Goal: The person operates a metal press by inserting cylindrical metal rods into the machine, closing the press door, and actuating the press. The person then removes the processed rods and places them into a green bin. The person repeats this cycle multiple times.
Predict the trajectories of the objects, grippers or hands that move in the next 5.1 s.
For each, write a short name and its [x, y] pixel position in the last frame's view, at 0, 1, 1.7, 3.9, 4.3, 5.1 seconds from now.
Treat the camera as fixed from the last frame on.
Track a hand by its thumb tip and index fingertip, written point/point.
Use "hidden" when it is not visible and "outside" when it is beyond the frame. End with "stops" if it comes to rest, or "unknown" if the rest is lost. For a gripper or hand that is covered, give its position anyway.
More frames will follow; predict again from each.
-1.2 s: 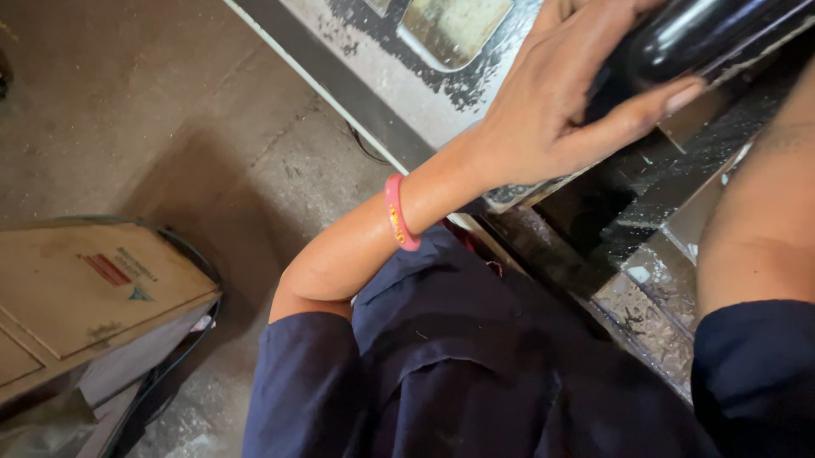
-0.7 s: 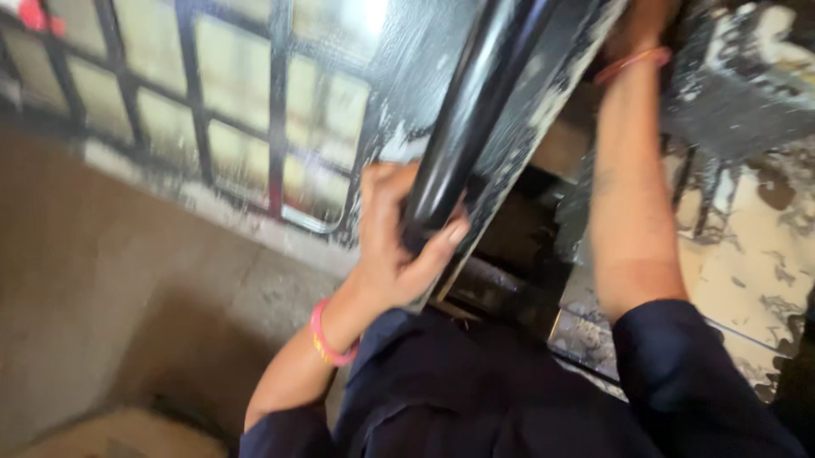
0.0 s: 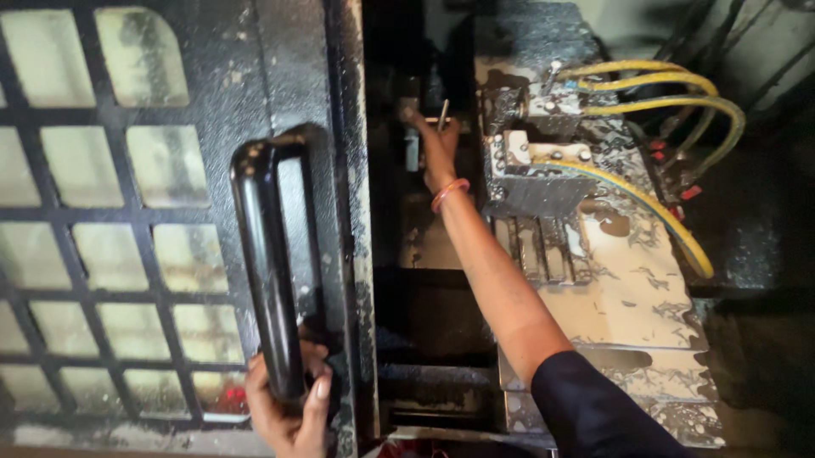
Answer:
sliding machine door with black handle: [178, 229] [208, 232] [227, 277] hidden [454, 400] [454, 400]
machined metal rod: [443, 116] [470, 113] [665, 305] outside outside outside
left hand: [325, 376]/[288, 356] [370, 374]/[330, 338] [391, 334]/[325, 296] unknown
right hand: [411, 113]/[433, 117] [435, 121]/[455, 108] [744, 251]/[740, 290] outside outside outside

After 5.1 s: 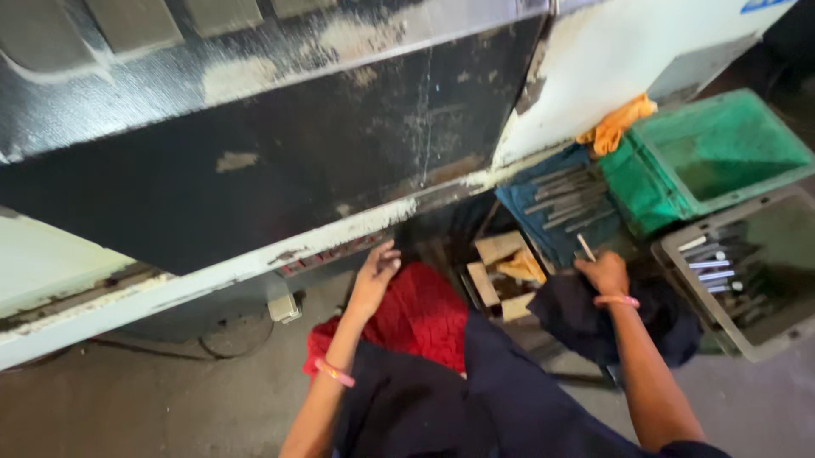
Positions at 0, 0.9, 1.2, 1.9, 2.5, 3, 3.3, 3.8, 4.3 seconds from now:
machined metal rod: [590, 253] [372, 218] [362, 221] [421, 239] [576, 285] [803, 278] [753, 205] [711, 178] [673, 176]
notched metal gauge plate: hidden [347, 217] [336, 223] [387, 214] [559, 262] [543, 262] [555, 269] [581, 261] [581, 261]
left hand: [399, 260]/[394, 239] [304, 207]/[325, 176] [298, 210]/[301, 170] [360, 196]/[354, 152] [570, 235]/[582, 230] [546, 227]/[554, 251] [570, 254]/[564, 252] [551, 263]/[549, 254] [404, 267]/[409, 261]
right hand: [569, 256]/[584, 252] [371, 219]/[365, 227] [360, 222]/[359, 232] [401, 215]/[421, 242] [574, 274]/[573, 300] [813, 266]/[794, 284] [743, 216]/[756, 205] [703, 184]/[697, 164] [662, 172]/[661, 164]

